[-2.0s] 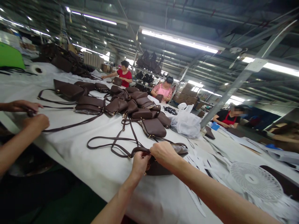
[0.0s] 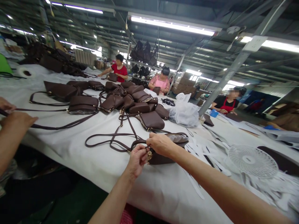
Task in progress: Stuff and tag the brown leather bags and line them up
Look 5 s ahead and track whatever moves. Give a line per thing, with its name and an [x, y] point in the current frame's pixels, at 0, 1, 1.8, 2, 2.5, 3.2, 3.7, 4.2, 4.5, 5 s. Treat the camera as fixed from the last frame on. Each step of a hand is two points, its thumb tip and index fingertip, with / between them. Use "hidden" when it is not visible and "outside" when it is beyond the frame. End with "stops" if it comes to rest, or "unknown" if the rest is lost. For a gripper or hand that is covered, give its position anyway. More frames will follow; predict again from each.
brown leather crossbody bag: [164, 150] [168, 149] [163, 151] [164, 151] [167, 150] [168, 150] [168, 150] [170, 152] [178, 158] [182, 154]
black hang tag: hidden hidden [141, 144] [142, 147] [144, 149] [146, 151] [128, 166] [144, 166] [144, 166] [148, 165]
left hand: [148, 151]/[145, 151] [144, 158]/[147, 157] [139, 147]/[144, 148] [137, 146]/[141, 151] [142, 151]/[144, 148] [143, 153]/[145, 149] [119, 168]/[118, 172] [130, 126]/[134, 123] [167, 126]/[167, 126] [171, 127]/[168, 131]
right hand: [151, 144]/[149, 146] [155, 159]/[154, 161] [149, 143]/[150, 146] [150, 145]/[148, 147] [151, 147]/[150, 149] [152, 148]/[152, 150] [164, 144]/[163, 140] [165, 144]/[163, 143] [172, 128]/[171, 130] [163, 114]/[152, 104]

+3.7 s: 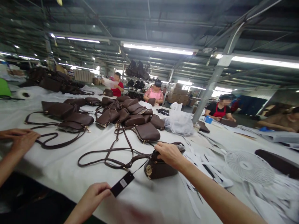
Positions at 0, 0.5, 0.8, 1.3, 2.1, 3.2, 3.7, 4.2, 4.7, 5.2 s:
brown leather crossbody bag: [164, 163] [165, 165] [169, 169] [171, 166] [166, 164] [165, 163] [159, 162] [160, 163] [159, 157] [161, 157]
black hang tag: [122, 184] [139, 183] [139, 183] [142, 181] [138, 177] [139, 169] [136, 172] [133, 169] stops
left hand: [114, 186]/[113, 192] [125, 140]/[129, 137] [157, 138]/[158, 138] [161, 139]/[159, 143] [144, 121]/[141, 119] [161, 135]/[158, 133] unknown
right hand: [160, 156]/[158, 152] [161, 157]/[159, 155] [163, 140]/[163, 142] [153, 126]/[143, 118] [269, 143]/[279, 149] [167, 117]/[167, 119] [177, 150]/[173, 152] [161, 128]/[163, 132] [167, 126]/[161, 121] [166, 127]/[164, 128]

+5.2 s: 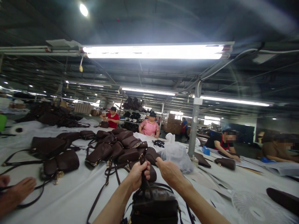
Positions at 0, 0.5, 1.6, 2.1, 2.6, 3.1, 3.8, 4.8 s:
brown leather crossbody bag: [155, 205] [153, 215] [150, 220] [152, 221] [153, 221] [156, 220] [160, 222] [158, 217]
left hand: [149, 161]/[148, 164] [136, 155]/[137, 158] [144, 157]/[145, 161] [151, 161]/[148, 166] [158, 171]/[157, 170] [161, 183]/[160, 179] [162, 191]/[159, 188] [159, 182]/[154, 181]
right hand: [158, 164]/[157, 166] [158, 181]/[158, 187] [158, 169]/[158, 174] [157, 168]/[154, 157] [160, 169]/[155, 168] [159, 171]/[146, 163] [166, 174]/[160, 171] outside

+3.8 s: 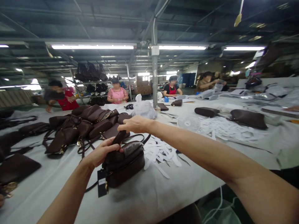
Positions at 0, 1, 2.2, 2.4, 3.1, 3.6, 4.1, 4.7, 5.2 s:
black hang tag: [102, 182] [101, 181] [96, 195] hidden hidden hidden hidden hidden hidden
white paper strap tie: hidden [157, 155] [131, 143] [125, 141] [129, 147] [127, 152] [129, 149] [125, 141] [126, 138]
left hand: [122, 145]/[121, 144] [119, 140]/[117, 141] [115, 141]/[115, 142] [115, 142]/[116, 141] [120, 145]/[121, 131] [121, 143]/[106, 129] [123, 140]/[126, 132] [122, 137]/[127, 138] [125, 138]/[128, 143]
right hand: [125, 131]/[120, 131] [159, 155]/[158, 154] [131, 147]/[130, 148] [126, 143]/[129, 147] [119, 144]/[119, 143] [116, 138]/[119, 133] [118, 139]/[120, 136] [120, 151]/[117, 142] [123, 140]/[125, 133]

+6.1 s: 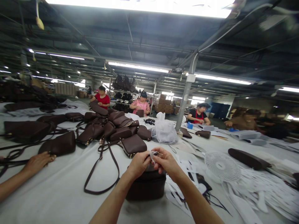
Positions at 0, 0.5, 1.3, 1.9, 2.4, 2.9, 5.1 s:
black hang tag: hidden hidden hidden hidden [116, 202] [118, 203] [117, 194]
left hand: [153, 157]/[155, 162] [151, 157]/[151, 162] [152, 160]/[151, 165] [152, 164]/[154, 163] [155, 160]/[151, 167] [142, 154]/[146, 155] [153, 193]/[153, 196]
right hand: [151, 156]/[151, 153] [151, 154]/[153, 155] [153, 152]/[151, 155] [147, 143]/[145, 145] [150, 143]/[146, 144] [158, 161]/[157, 161] unknown

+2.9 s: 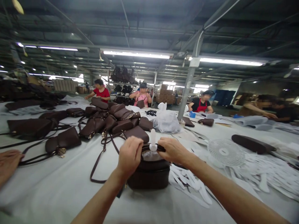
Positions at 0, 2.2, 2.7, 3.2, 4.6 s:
brown leather crossbody bag: [149, 169] [148, 167] [150, 165] [154, 171] [164, 175]
black hang tag: [120, 192] [121, 182] [124, 178] [124, 176] [135, 178]
left hand: [143, 144]/[146, 145] [155, 180]/[156, 183] [156, 177]/[157, 183] [152, 172]/[154, 179] [173, 171]/[176, 174]

